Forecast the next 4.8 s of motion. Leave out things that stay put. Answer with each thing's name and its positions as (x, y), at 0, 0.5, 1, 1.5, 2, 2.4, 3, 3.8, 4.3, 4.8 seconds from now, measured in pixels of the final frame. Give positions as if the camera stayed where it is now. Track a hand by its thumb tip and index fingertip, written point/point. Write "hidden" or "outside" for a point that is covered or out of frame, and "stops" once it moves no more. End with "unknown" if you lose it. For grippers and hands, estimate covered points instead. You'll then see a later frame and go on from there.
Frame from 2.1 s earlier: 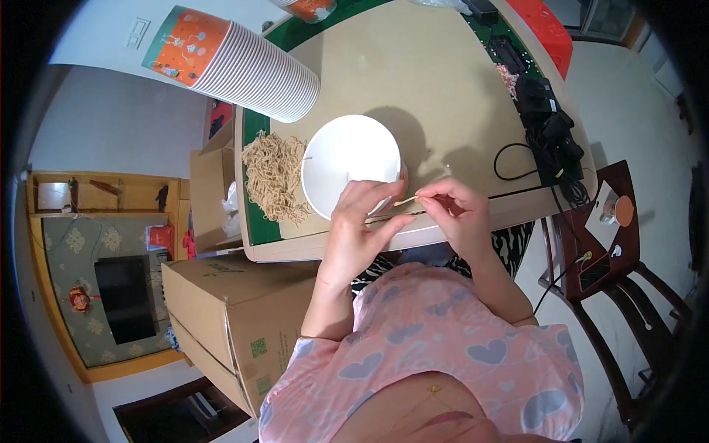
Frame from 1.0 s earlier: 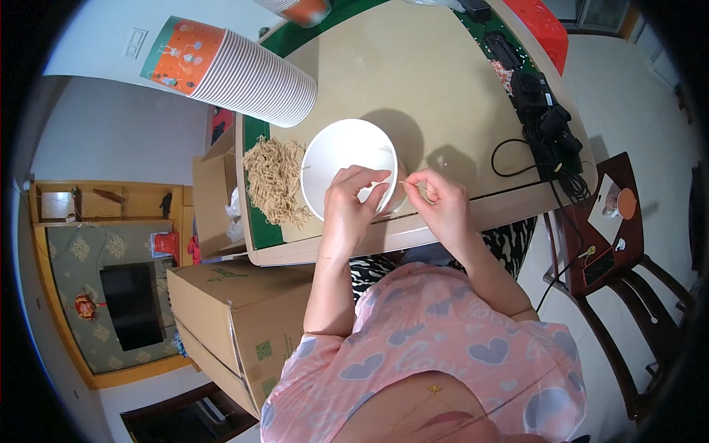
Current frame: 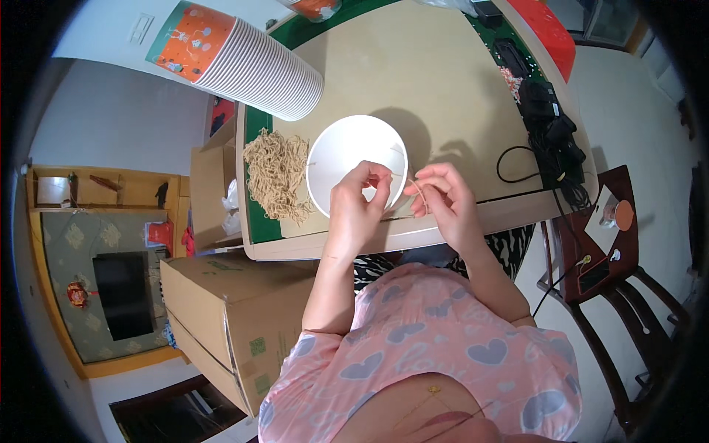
orange paper bucket with white inside: (356, 162) (349, 167) (348, 167) (355, 165) (359, 172) (371, 172) stops
piece of tan twine: (414, 185) (393, 180) (393, 184) (394, 183) (401, 191) (405, 186) (425, 191) (431, 200) (427, 205) (420, 203)
left hand: (386, 180)/(384, 176) (391, 188)/(383, 167) (393, 199)/(383, 158) (387, 171)/(396, 182) (405, 173)/(396, 192) (407, 183)/(407, 183) (416, 196)/(416, 191) (425, 205)/(424, 204) (419, 217)/(419, 213) (414, 213)/(415, 206)
right hand: (423, 188)/(417, 176) (398, 181)/(392, 154) (400, 178)/(396, 157) (397, 183)/(397, 179) (399, 203)/(398, 199) (411, 195)/(409, 192) (429, 193)/(434, 183) (431, 201)/(445, 180) (434, 205)/(453, 179) (428, 207)/(431, 182)

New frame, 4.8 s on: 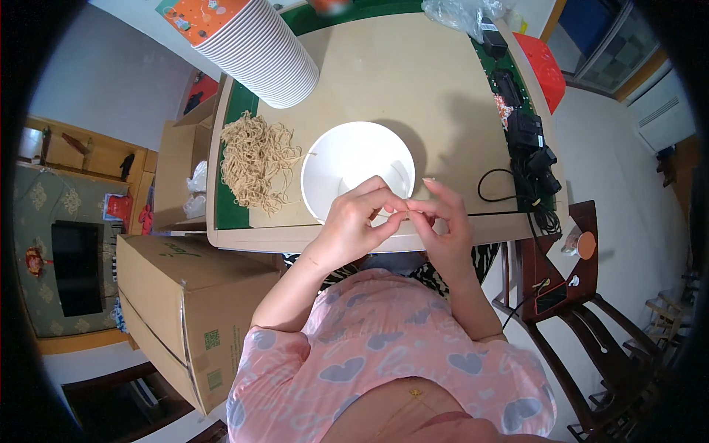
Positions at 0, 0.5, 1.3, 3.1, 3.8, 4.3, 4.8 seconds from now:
orange paper bucket with white inside: (358, 173) (363, 169) (366, 163) stops
piece of tan twine: (405, 207) (403, 201) (402, 198) (381, 201) (381, 203) (387, 200) (386, 199)
left hand: (398, 217)/(401, 210) (395, 211)/(392, 205) (394, 211)/(399, 199) (374, 204)/(374, 196) (371, 203)/(369, 200) (383, 209)/(384, 197) (374, 203)/(371, 199)
right hand: (412, 212)/(420, 189) (408, 204)/(421, 182) (405, 202)/(427, 178) (390, 206)/(396, 202) stops

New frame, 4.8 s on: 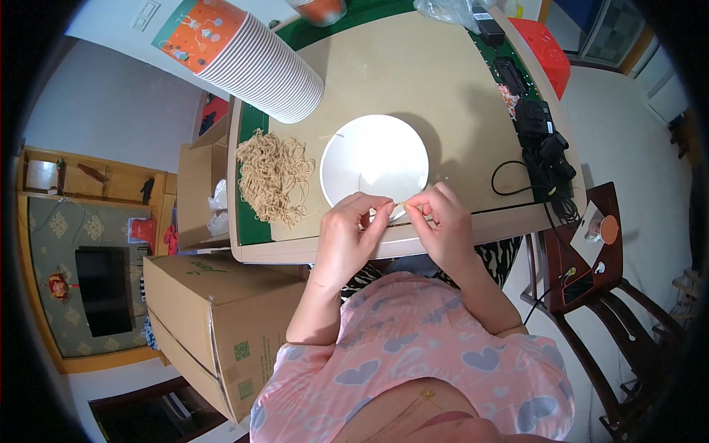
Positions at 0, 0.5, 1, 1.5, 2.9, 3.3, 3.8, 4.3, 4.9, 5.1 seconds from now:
orange paper bucket with white inside: (373, 166) (373, 166) (373, 166) (373, 166) (397, 19) (386, 42) (397, 39) stops
piece of tan twine: (399, 204) (401, 205) (400, 206) (388, 182) hidden hidden hidden hidden hidden hidden
left hand: (387, 209)/(384, 206) (389, 206)/(387, 206) (380, 213)/(378, 210) (388, 186)/(392, 177) (362, 156)/(363, 152) (358, 153)/(360, 150) (359, 156)/(363, 150) (359, 161)/(363, 154) (354, 159)/(356, 154) (360, 158)/(362, 153)
right hand: (408, 210)/(414, 206) (406, 210)/(412, 207) (420, 210)/(426, 210) (419, 167)/(422, 155) (407, 12)/outside (395, 89)/(379, 60) (445, 126)/(452, 104) (436, 156)/(439, 133) (469, 109)/(490, 94) (481, 101)/(491, 85)

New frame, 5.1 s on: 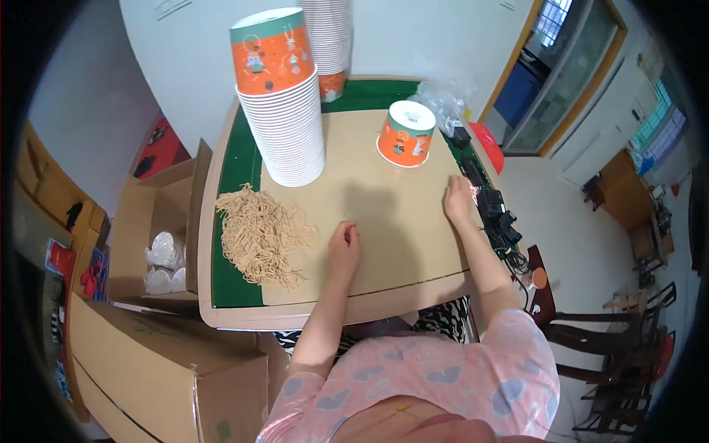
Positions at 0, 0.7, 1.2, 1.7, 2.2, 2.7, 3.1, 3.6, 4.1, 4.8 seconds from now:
orange paper bucket with white inside: (271, 52) (271, 52) (271, 52) (265, 50) (270, 1) (381, 216) (388, 241) (387, 241) (401, 231) (401, 231)
left hand: (353, 230)/(354, 225) (350, 228)/(353, 226) (354, 229)/(354, 225) (353, 226)/(353, 221) (355, 227)/(355, 223) (326, 221)/(332, 207) (344, 249)/(352, 243) (327, 262)/(333, 255) (300, 270)/(300, 269) (306, 282)/(304, 280)
right hand: (445, 189)/(453, 177) (438, 189)/(449, 179) (430, 143)/(433, 129) (268, 31)/(275, 18) outside (434, 190)/(428, 190) (418, 251)/(418, 233) (421, 258)/(421, 245) (434, 258)/(432, 256) (401, 298)/(399, 297)

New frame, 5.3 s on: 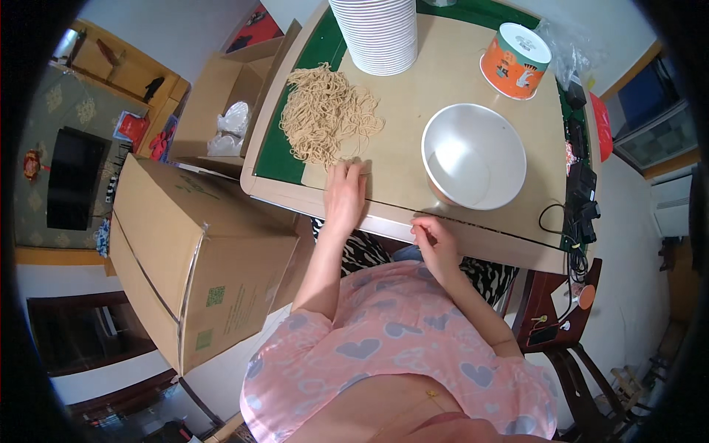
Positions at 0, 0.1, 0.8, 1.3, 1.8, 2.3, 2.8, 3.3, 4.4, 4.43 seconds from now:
orange paper bucket with white inside: (473, 157) (473, 157) (473, 157) (473, 157) (473, 157) (473, 157) (473, 157) (473, 157) (454, 131) (455, 131)
piece of tan twine: hidden hidden (361, 164) (379, 171) (414, 208) (438, 242) (462, 245) (488, 227) (476, 208) (476, 208)
pile of tan twine pieces: (326, 114) (326, 114) (326, 114) (326, 114) (339, 120) (322, 110) (332, 111) stops
left hand: (365, 179)/(364, 171) (363, 178)/(362, 170) (375, 189)/(377, 183) (379, 187)/(381, 180) (400, 200)/(406, 185) (318, 141)/(320, 137) (386, 201)/(389, 202) (347, 150)/(346, 146) (460, 180)/(463, 173) (464, 181)/(466, 174)
right hand: (416, 229)/(413, 223) (416, 229)/(413, 223) (477, 225)/(474, 226) (464, 236)/(466, 215) (420, 221)/(420, 222) (475, 246)/(473, 249) (508, 232)/(507, 230) (524, 226)/(527, 219) (484, 201)/(486, 198) (483, 201)/(485, 199)

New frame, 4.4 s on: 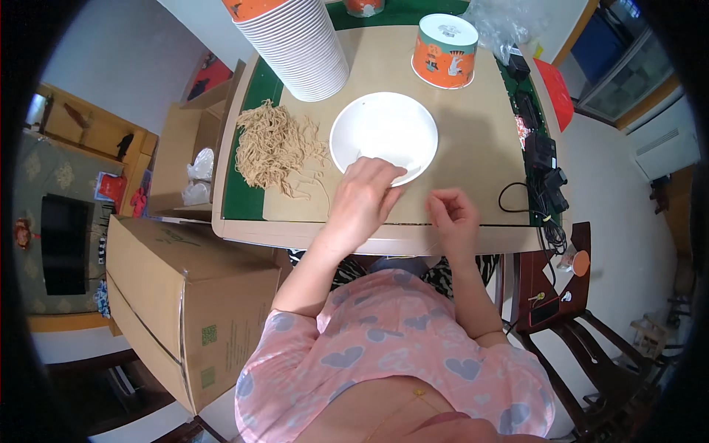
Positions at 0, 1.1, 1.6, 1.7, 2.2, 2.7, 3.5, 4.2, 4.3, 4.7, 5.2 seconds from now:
orange paper bucket with white inside: (383, 138) (383, 141) (383, 141) (383, 141) (383, 141) (383, 141) (382, 138) (370, 152) (372, 153) (372, 151) (381, 150)
piece of tan twine: (424, 207) (408, 219) (404, 220) (403, 219) (406, 217) (410, 195) (406, 202) (409, 179) (411, 179) (408, 177) (416, 176)
left hand: (400, 185)/(401, 177) (402, 209)/(404, 230) (398, 224)/(394, 224) (398, 215)/(393, 217) (404, 216)/(400, 224) (394, 212)/(398, 207) (396, 178)/(410, 169) (400, 176)/(398, 177) (401, 177)/(400, 177) (406, 176)/(402, 142) (411, 167)/(409, 181)
right hand: (429, 199)/(431, 196) (411, 221)/(414, 216) (409, 226)/(412, 219) (409, 226)/(412, 220) (410, 224)/(412, 216) (410, 210)/(413, 208) (411, 183)/(412, 184) (422, 188)/(427, 163) (421, 185)/(426, 159) (414, 176)/(411, 145) (427, 167)/(425, 162)

